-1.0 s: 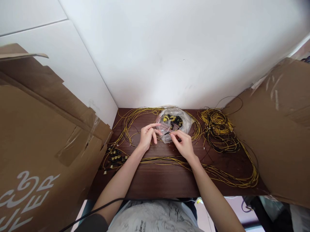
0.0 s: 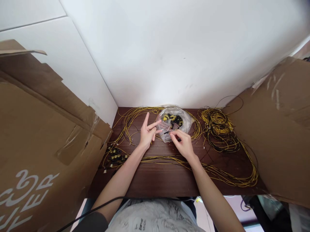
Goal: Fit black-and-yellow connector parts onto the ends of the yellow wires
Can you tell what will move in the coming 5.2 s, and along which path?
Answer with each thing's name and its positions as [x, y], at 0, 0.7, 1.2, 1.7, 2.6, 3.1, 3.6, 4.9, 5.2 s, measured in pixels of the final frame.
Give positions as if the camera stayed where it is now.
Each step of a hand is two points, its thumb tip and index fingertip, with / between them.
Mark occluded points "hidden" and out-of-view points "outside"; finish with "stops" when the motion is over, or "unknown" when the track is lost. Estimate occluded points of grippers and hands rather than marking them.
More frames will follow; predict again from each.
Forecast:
thin yellow and black wire pair: [156, 131] [158, 132] [161, 132] stops
left hand: [157, 128]/[148, 113] [162, 129]/[166, 128] [166, 133]/[168, 131] [165, 133]/[168, 131] [166, 134]/[169, 133] [166, 133]/[168, 131] [167, 134]/[168, 132] stops

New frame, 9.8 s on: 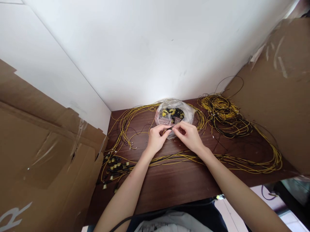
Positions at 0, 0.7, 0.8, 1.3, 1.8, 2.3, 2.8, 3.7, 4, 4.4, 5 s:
small black connector sleeve: [169, 129] [169, 128] [169, 128] [170, 129] [168, 127] [168, 127] [164, 124] [162, 122] stops
thin yellow and black wire pair: [168, 130] [169, 128] [169, 128] [169, 129] [170, 127] [171, 126] [171, 124] stops
left hand: [171, 131]/[172, 128] [170, 130]/[171, 127] [170, 130]/[171, 127] [171, 131]/[172, 128] [170, 130]/[171, 127] [169, 129]/[170, 126] [167, 126]/[167, 123] [165, 125]/[165, 121] stops
right hand: [175, 129]/[174, 131] [177, 127]/[177, 129] [177, 127]/[177, 129] [174, 129]/[174, 131] [178, 127]/[175, 128] [179, 126]/[177, 127] [183, 125]/[182, 124] [187, 120]/[187, 119] [189, 119]/[188, 117] [189, 118]/[190, 117] [187, 121]/[186, 120]

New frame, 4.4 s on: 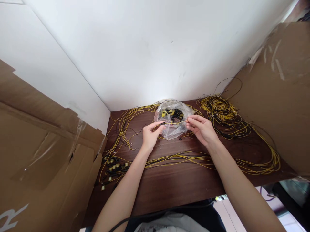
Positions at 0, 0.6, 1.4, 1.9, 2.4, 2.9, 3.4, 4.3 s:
right hand: [188, 119]/[189, 118] [186, 122]/[185, 121] [187, 120]/[189, 118] [188, 120]/[188, 118] [187, 122]/[187, 119] [188, 120]/[188, 119] [189, 120]/[190, 117] [178, 128]/[174, 126]

